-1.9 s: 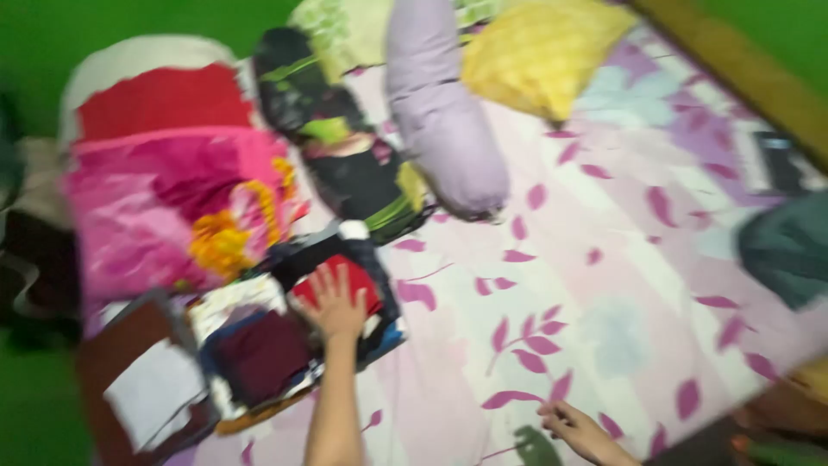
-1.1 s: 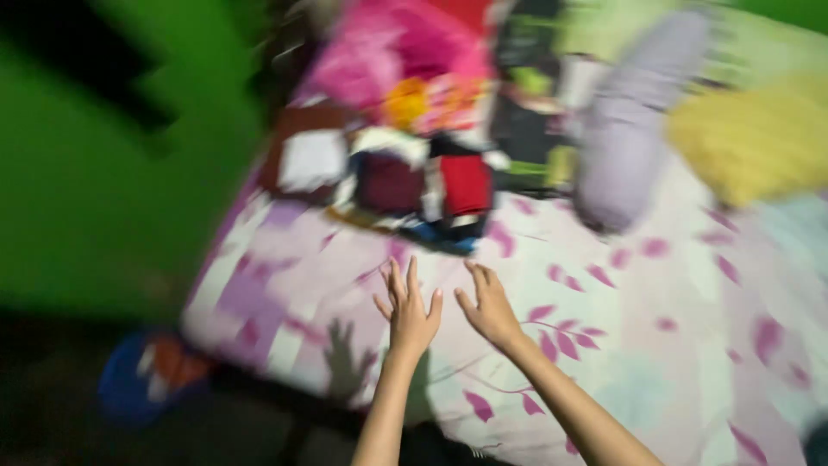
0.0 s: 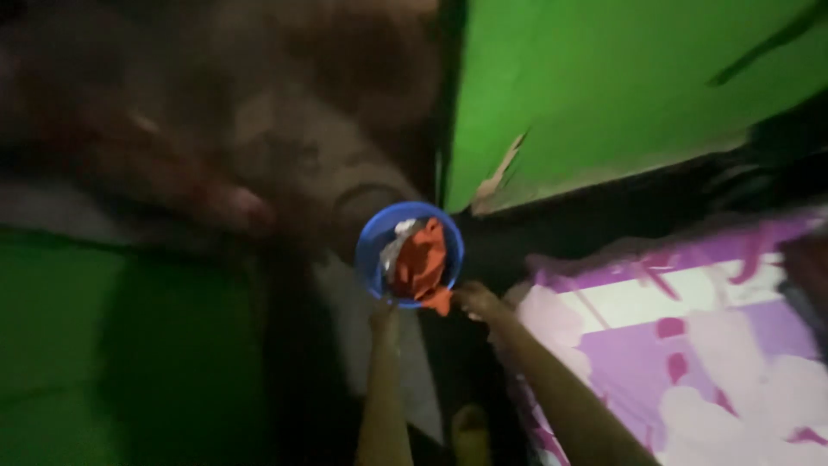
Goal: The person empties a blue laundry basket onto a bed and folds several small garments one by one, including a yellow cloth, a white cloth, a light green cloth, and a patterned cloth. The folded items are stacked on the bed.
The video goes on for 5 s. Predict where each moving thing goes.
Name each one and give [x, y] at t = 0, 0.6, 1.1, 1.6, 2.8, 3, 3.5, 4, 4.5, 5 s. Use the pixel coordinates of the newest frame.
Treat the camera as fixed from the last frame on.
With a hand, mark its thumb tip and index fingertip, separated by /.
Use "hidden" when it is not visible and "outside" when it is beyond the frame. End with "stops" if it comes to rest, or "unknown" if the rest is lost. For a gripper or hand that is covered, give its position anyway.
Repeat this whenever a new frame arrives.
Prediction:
blue plastic laundry basket: [410, 255] [392, 221] [535, 321] outside hidden hidden hidden hidden hidden hidden
bundle of rust-orange and pale clothes: [417, 261] [404, 229] [532, 302] outside hidden hidden outside stops
left hand: [399, 289]/[388, 285] [384, 278]/[370, 264] [477, 389]/[473, 368] outside outside unknown
right hand: [454, 292]/[454, 293] [433, 243]/[441, 243] [631, 442]/[657, 402] outside unknown

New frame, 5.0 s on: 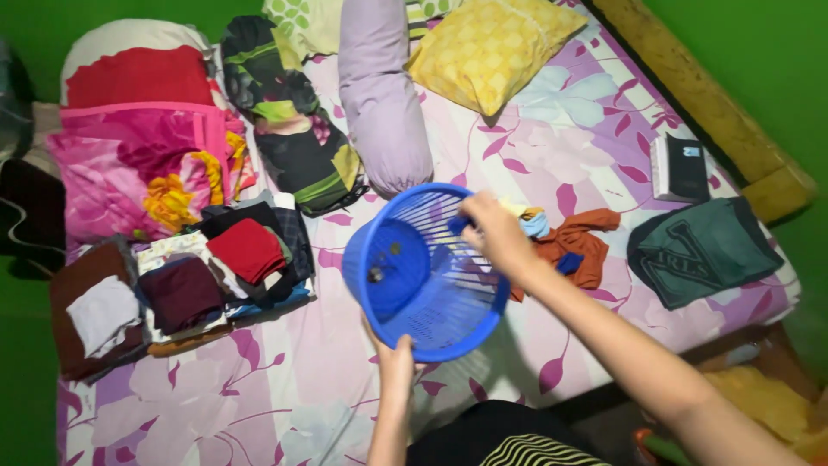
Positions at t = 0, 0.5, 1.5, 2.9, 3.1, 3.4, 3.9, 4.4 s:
blue plastic laundry basket: [428, 272] [443, 236] [567, 123] [482, 170] stops
pale yellow baby garment with giraffe print: [515, 208] [515, 208] [515, 208] [406, 282] [399, 283] [408, 290] [419, 323] [387, 290]
small dark blue mitten: [459, 224] [453, 195] [446, 165] stops
left hand: [408, 339]/[363, 308] [420, 299]/[419, 289] [410, 318]/[414, 316] [379, 289]/[389, 283] [358, 303]/[361, 293] [357, 336]/[365, 332] [405, 315]/[399, 298] [344, 319]/[344, 316]
right hand: [464, 234]/[462, 214] [505, 267]/[501, 267] [585, 159]/[578, 168] [434, 271]/[436, 267] [427, 251]/[427, 250] [408, 330]/[394, 323] [433, 321]/[448, 307] [445, 288]/[442, 284]

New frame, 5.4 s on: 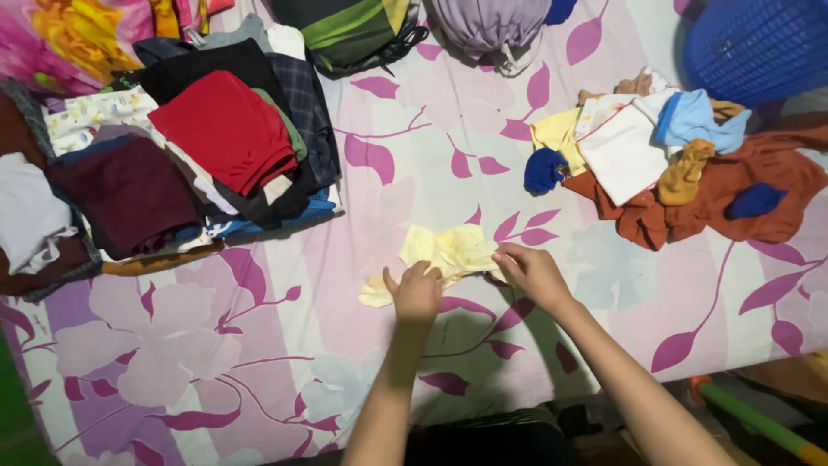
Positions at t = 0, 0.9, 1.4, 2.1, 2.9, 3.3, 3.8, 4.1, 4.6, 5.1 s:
pale yellow baby garment with giraffe print: [442, 256] [458, 272] [443, 284] [442, 233] [444, 231] [441, 233] [439, 226] [435, 226] [440, 235] [428, 242]
left hand: [447, 287]/[440, 271] [403, 273]/[400, 278] [386, 273]/[431, 265] [414, 267]/[431, 249] [423, 298]/[429, 298] [425, 298]/[407, 287] [407, 234]/[402, 243] [392, 239]/[405, 233] [416, 249]/[422, 233] [373, 242]/[374, 237]
right hand: [497, 257]/[501, 255] [516, 258]/[508, 244] [478, 267]/[473, 264] [474, 234]/[453, 219] [495, 284]/[498, 273] [490, 297]/[483, 274] [480, 280]/[471, 256] [434, 246]/[422, 223] [432, 249]/[426, 256] [475, 211]/[485, 207]

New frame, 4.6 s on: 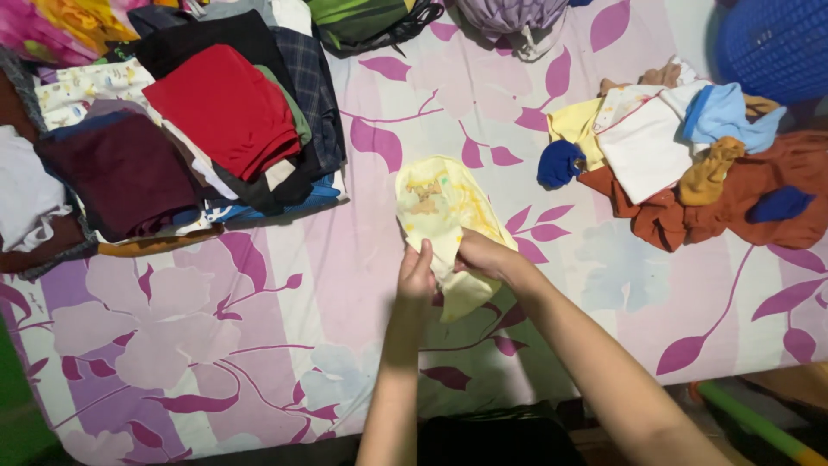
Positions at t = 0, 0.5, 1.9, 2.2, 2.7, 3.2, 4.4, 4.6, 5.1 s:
pale yellow baby garment with giraffe print: [449, 227] [437, 233] [446, 229] [444, 225] [441, 220] [469, 211] [418, 126] [440, 199] [446, 209]
left hand: [425, 242]/[431, 225] [379, 233]/[379, 226] [410, 252]/[415, 243] [434, 255]/[443, 244] [447, 245]/[448, 228] [421, 249]/[412, 221] [356, 207]/[375, 188] [409, 287]/[423, 270] [436, 249]/[428, 250]
right hand: [441, 242]/[434, 248] [490, 205]/[501, 200] [455, 293]/[462, 282] [458, 262]/[468, 256] [465, 233]/[467, 218] [505, 187]/[511, 181] [529, 166]/[518, 151] [512, 248]/[499, 237] [477, 228]/[480, 219]

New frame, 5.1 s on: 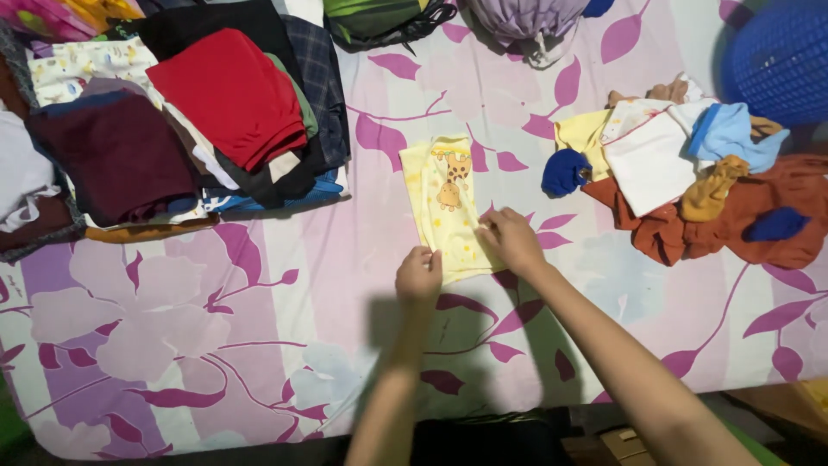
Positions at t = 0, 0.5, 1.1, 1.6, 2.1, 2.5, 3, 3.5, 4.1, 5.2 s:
left hand: [439, 250]/[430, 251] [441, 257]/[433, 260] [442, 277]/[439, 282] [417, 160]/[410, 153] [444, 139]/[439, 138] [417, 137]/[419, 142] [429, 138]/[425, 142] [442, 170]/[438, 173] [478, 176]/[440, 172] [403, 217]/[384, 211]
right hand: [481, 231]/[484, 222] [441, 139]/[438, 119] [399, 153]/[401, 150] [450, 166]/[458, 160] [455, 138]/[453, 138] [432, 140]/[425, 131] [443, 139]/[436, 148] [450, 173]/[453, 166] [489, 207]/[509, 211] [475, 244]/[473, 233]

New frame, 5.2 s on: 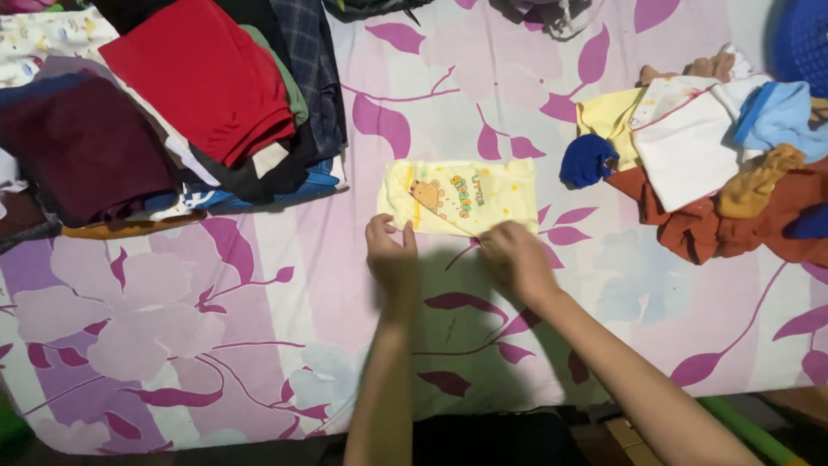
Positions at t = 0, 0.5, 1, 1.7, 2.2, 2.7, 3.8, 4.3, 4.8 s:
pale yellow baby garment with giraffe print: [459, 198] [459, 202] [458, 202] [459, 202] [460, 202] [451, 196] [419, 195] [432, 75] [420, 69]
left hand: [406, 222]/[384, 215] [382, 217]/[384, 210] [404, 222]/[396, 217] [403, 222]/[392, 215] [396, 215]/[383, 200] [480, 253]/[485, 213] [397, 210]/[366, 198] [393, 83]/[361, 46] [447, 143]/[436, 97]
right hand: [486, 253]/[485, 240] [437, 232]/[432, 210] [430, 233]/[427, 205] [433, 238]/[429, 206] [509, 269]/[503, 244] [511, 203]/[509, 181] [444, 198]/[457, 194] [448, 102]/[444, 87] [561, 165]/[561, 152]

